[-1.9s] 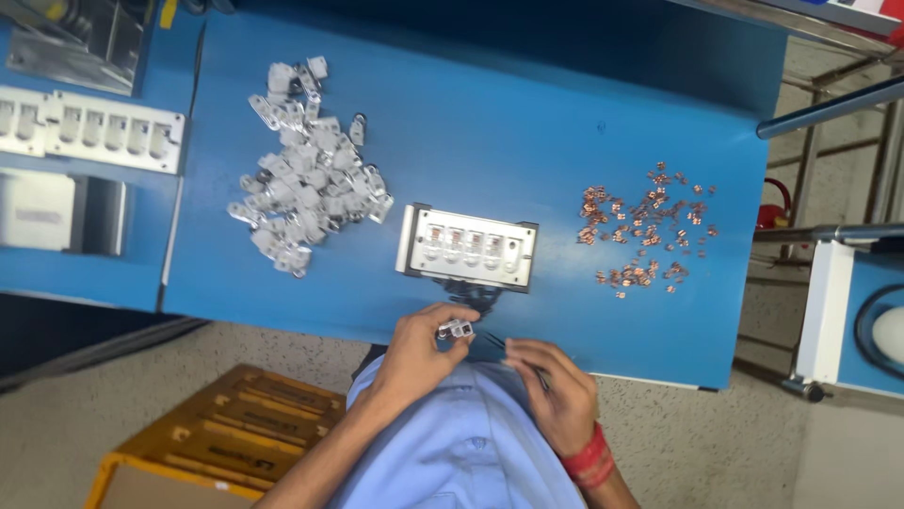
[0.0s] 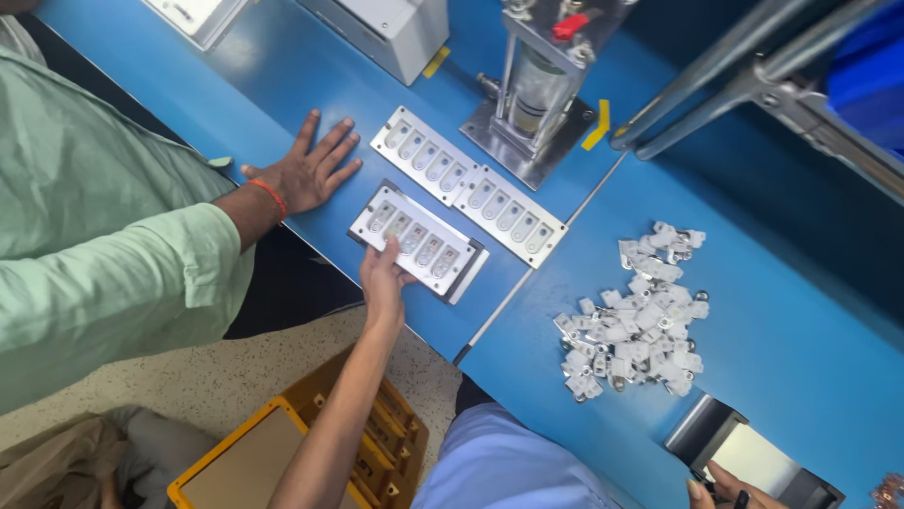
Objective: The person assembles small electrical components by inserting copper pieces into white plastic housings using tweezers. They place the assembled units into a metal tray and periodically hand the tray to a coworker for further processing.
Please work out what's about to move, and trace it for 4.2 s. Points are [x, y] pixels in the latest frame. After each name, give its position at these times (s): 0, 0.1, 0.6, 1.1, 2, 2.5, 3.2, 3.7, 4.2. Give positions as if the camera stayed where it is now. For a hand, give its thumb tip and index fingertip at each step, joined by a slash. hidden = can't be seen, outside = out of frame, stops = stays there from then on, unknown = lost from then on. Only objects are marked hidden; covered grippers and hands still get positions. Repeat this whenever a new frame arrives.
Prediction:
black tweezers: [723, 493] [712, 492] outside outside outside outside outside outside outside
five-slot metal tray: [414, 238] [415, 230] [441, 218] [441, 218] hidden hidden hidden hidden hidden
five-slot metal tray: [510, 215] [510, 215] [537, 212] [500, 191] [811, 480] [773, 473] [761, 483] stops
left hand: [389, 238]/[397, 231] [387, 231]/[389, 226] [537, 246]/[563, 209] [524, 247]/[564, 207] outside/[886, 482] outside/[852, 476] outside outside outside
right hand: [688, 483]/[710, 476] [676, 471]/[697, 463] outside outside outside outside outside outside outside

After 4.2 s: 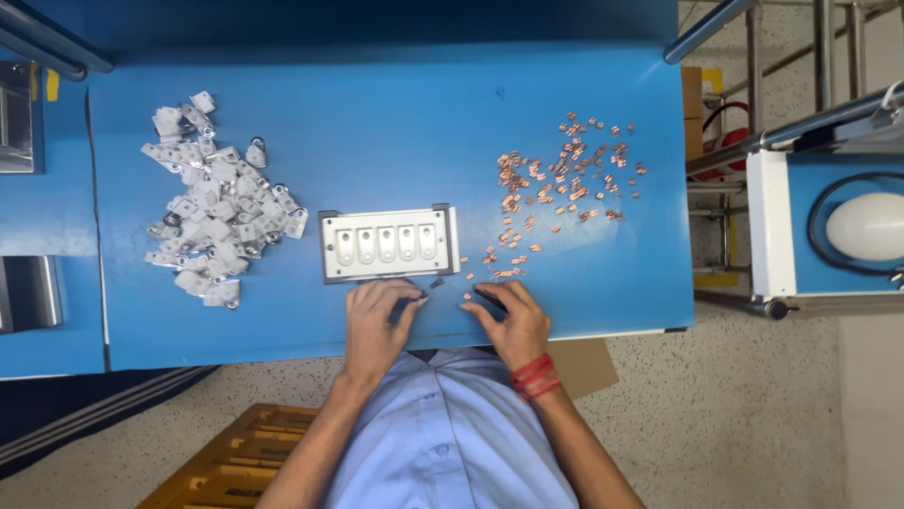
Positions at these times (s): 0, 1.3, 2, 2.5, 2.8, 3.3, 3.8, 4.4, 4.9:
black tweezers: [489, 298] [352, 337] [545, 364] [536, 355] [496, 381] [445, 437] [485, 298] [494, 314] [409, 337]
white plastic housing: hidden [329, 330] [494, 339] [343, 255] [337, 259] stops
left hand: [418, 303]/[415, 296] [302, 345]/[295, 322] [505, 353]/[504, 328] [354, 267]/[332, 245] [341, 282]/[315, 244] [342, 283]/[336, 264] [448, 310]/[437, 296] [471, 329]/[467, 323] [387, 343]/[397, 333]
right hand: [467, 305]/[482, 289] [323, 350]/[339, 337] [532, 369]/[533, 356] [535, 362]/[537, 347] [489, 382]/[493, 371] [440, 429]/[442, 416] [466, 296]/[479, 287] [480, 331]/[478, 312] [393, 352]/[392, 335]

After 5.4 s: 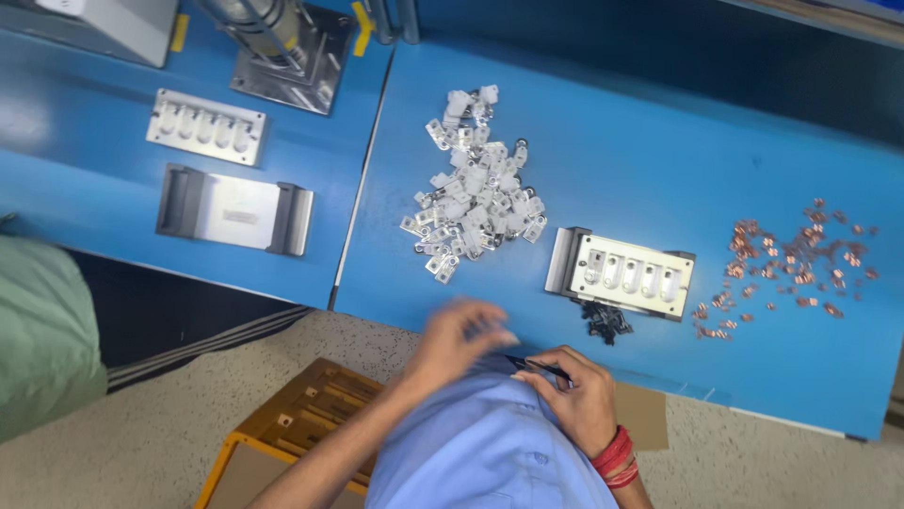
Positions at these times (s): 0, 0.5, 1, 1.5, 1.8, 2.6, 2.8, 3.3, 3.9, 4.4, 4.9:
black tweezers: [540, 368] [574, 373] [768, 399] [832, 407] [772, 387] [680, 442] [710, 375] [729, 386] [655, 386] [513, 360] [536, 362]
white plastic housing: hidden [516, 339] [677, 380] [707, 362] [620, 291] stops
white plastic housing: hidden [440, 279] [440, 279] [440, 279] [440, 279] [440, 279] [440, 279] [440, 279] [440, 279] [440, 279] [477, 308]
left hand: [505, 341]/[499, 318] [537, 341]/[520, 327] [713, 389]/[714, 367] [725, 377]/[740, 346] [644, 303]/[641, 276] [644, 380]/[641, 360] [645, 364]/[642, 347] [677, 385]/[664, 372] [615, 377]/[623, 361] [452, 287]/[414, 270] [475, 320]/[486, 285]
right hand: [521, 375]/[533, 361] [547, 378]/[558, 370] [762, 409]/[766, 397] [825, 414]/[836, 404] [767, 393]/[777, 379] [666, 422]/[669, 415] [699, 366]/[711, 355] [702, 383]/[698, 368] [640, 392]/[638, 372] [489, 362]/[503, 346] [505, 364]/[521, 350]

